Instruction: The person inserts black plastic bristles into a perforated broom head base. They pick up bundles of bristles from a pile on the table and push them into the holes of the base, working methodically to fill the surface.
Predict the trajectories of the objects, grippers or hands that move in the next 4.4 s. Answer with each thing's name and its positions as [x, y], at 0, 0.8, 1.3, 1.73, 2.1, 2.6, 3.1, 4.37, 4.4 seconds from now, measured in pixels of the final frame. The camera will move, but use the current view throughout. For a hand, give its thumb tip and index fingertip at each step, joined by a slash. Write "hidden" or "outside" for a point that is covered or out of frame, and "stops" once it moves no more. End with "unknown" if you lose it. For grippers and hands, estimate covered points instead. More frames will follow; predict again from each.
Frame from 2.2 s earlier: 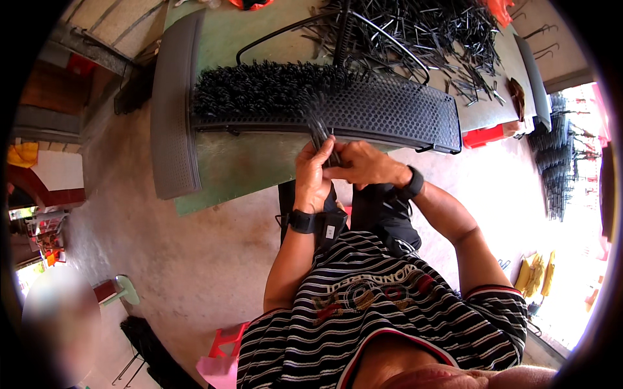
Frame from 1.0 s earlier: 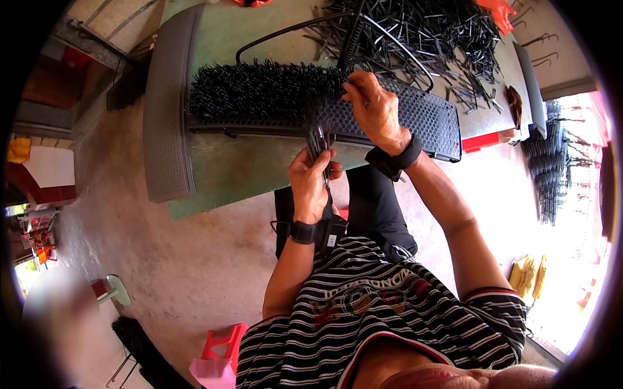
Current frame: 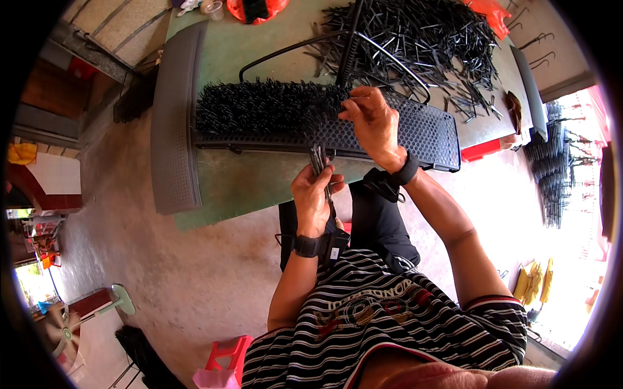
small bundle of black bristles: [320, 165] [323, 163] [312, 167] [320, 167] [309, 169] [308, 168] [310, 167] [304, 171] [304, 171]
left hand: [328, 167]/[327, 161] [331, 166]/[329, 160] [319, 168]/[319, 166] [324, 166]/[322, 161] [317, 169]/[317, 165] [318, 168]/[315, 161] [317, 167]/[317, 162] [309, 169]/[306, 166] [309, 169]/[307, 166]
right hand: [349, 103]/[352, 93] [343, 123]/[342, 121] [331, 117]/[333, 111] [331, 146]/[335, 144] [344, 112]/[346, 103] [328, 129]/[329, 123] [338, 118]/[342, 105] [320, 127]/[324, 114] [319, 128]/[321, 117]

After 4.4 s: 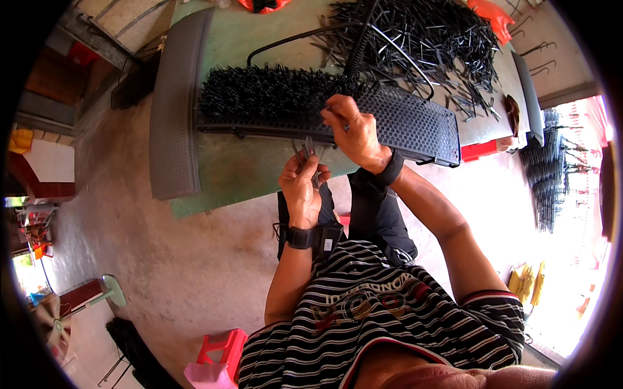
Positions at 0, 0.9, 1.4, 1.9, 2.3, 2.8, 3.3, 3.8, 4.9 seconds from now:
small bundle of black bristles: [308, 159] [311, 159] [321, 155] [331, 144] [331, 145] [330, 146] [328, 147] [343, 145] hidden
left hand: [313, 156]/[310, 154] [315, 157]/[315, 154] [326, 155]/[326, 152] [335, 150]/[337, 142] [334, 151]/[336, 143] [331, 152]/[332, 145] [330, 152]/[331, 146] [350, 148]/[350, 139] [368, 148]/[364, 138]
right hand: [326, 115]/[329, 104] [339, 111]/[343, 95] [336, 135]/[338, 126] [376, 90]/[377, 85] [364, 91]/[364, 83] [365, 90]/[366, 84] [361, 94]/[361, 88] [375, 103]/[377, 102] [385, 91]/[388, 87]

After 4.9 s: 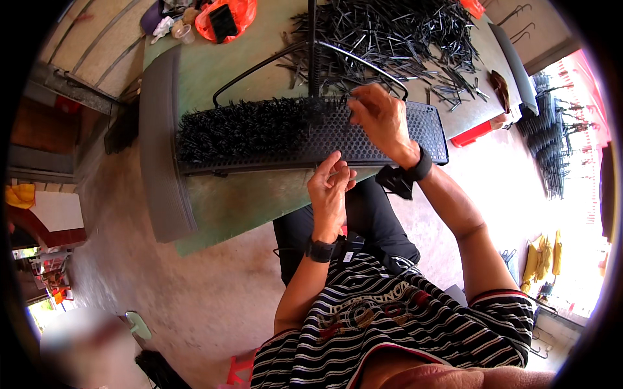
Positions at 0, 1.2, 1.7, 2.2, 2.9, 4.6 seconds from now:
left hand: [347, 166]/[342, 155] [361, 136]/[360, 129] [356, 143]/[356, 135] [360, 145]/[359, 135] unknown
right hand: [352, 105]/[355, 100] [463, 73]/[474, 69] [412, 33]/[427, 47] [405, 31]/[423, 37] [392, 55]/[399, 35] [386, 53]/[399, 42]

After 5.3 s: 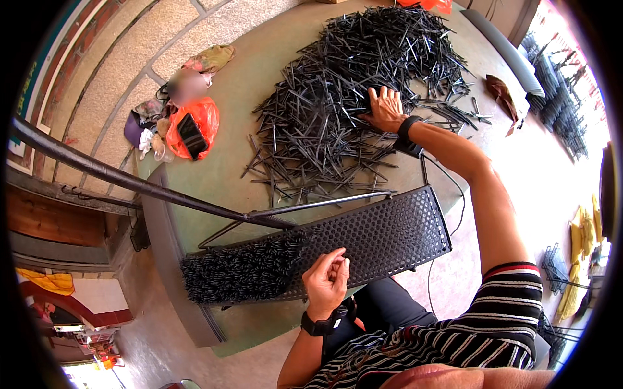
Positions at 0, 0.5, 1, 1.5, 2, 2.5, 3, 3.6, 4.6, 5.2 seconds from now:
thick bundle of black bristles: hidden hidden hidden hidden hidden hidden [403, 113] [398, 116] [388, 96] [393, 80]
left hand: [347, 260]/[345, 250] [345, 259]/[343, 249] [344, 257]/[342, 247] [343, 255]/[340, 245] [343, 256]/[342, 246] [346, 257]/[345, 247] [374, 284]/[375, 273] [408, 261]/[411, 251] [422, 268]/[426, 258] [416, 132]/[416, 141]
right hand: [363, 115]/[373, 93] [371, 112]/[372, 93] [419, 129]/[417, 101] [415, 167]/[408, 122] [398, 139]/[406, 105] [410, 142]/[415, 115] [414, 125]/[416, 114] [408, 142]/[414, 115] [408, 94]/[406, 90] [412, 82]/[413, 77]

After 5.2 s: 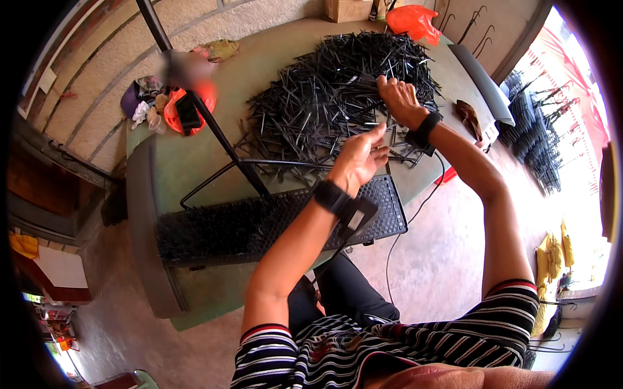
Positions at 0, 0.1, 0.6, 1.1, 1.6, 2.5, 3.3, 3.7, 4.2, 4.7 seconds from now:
thick bundle of black bristles: [370, 88] [358, 92] [329, 99] [318, 104] [315, 93] [364, 120] [353, 205] [291, 298] [259, 313] [239, 302]
left hand: [381, 123]/[381, 134] [374, 101]/[377, 119] [328, 82]/[333, 88] [312, 86]/[312, 88] [319, 76]/[312, 74] [377, 111]/[381, 113] [365, 203]/[371, 190] [304, 303]/[313, 282] [263, 314]/[269, 294] [244, 293]/[244, 286]
right hand: [385, 92]/[386, 88] [376, 93]/[378, 89] [355, 106]/[348, 83] [366, 115]/[365, 111] [372, 90]/[354, 100] [365, 62]/[344, 77] [347, 145]/[333, 160] [281, 226]/[278, 236] [218, 250]/[223, 251] [233, 298]/[230, 268]

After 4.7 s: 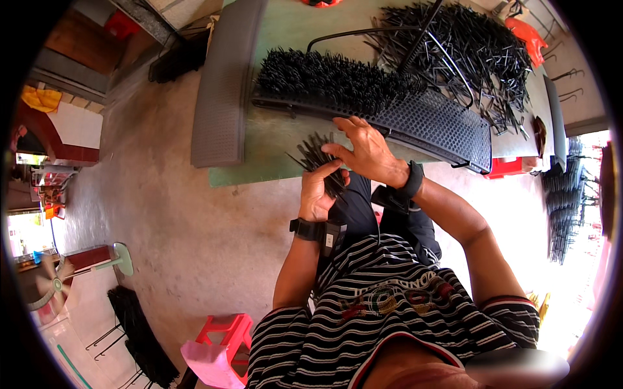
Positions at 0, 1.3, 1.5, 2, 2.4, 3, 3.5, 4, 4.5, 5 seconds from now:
thick bundle of black bristles: [325, 165] [305, 159] [333, 156] [381, 138] [378, 129] [392, 152] [400, 148] [395, 140] [394, 142] [388, 134]
left hand: [335, 159]/[335, 153] [322, 163]/[318, 153] [349, 162]/[344, 150] [397, 148]/[395, 144] [394, 142]/[393, 137] [407, 166]/[403, 158] [413, 164]/[409, 155] [404, 144]/[402, 135] [408, 146]/[405, 141] [403, 143]/[401, 139]
right hand: [327, 155]/[337, 124] [479, 164]/[491, 151] [474, 165]/[486, 156] [472, 169]/[485, 161] [474, 151]/[489, 137] [384, 126]/[390, 124] [401, 106]/[405, 115] [418, 153]/[426, 143] [418, 123]/[412, 127] [442, 81]/[448, 76]

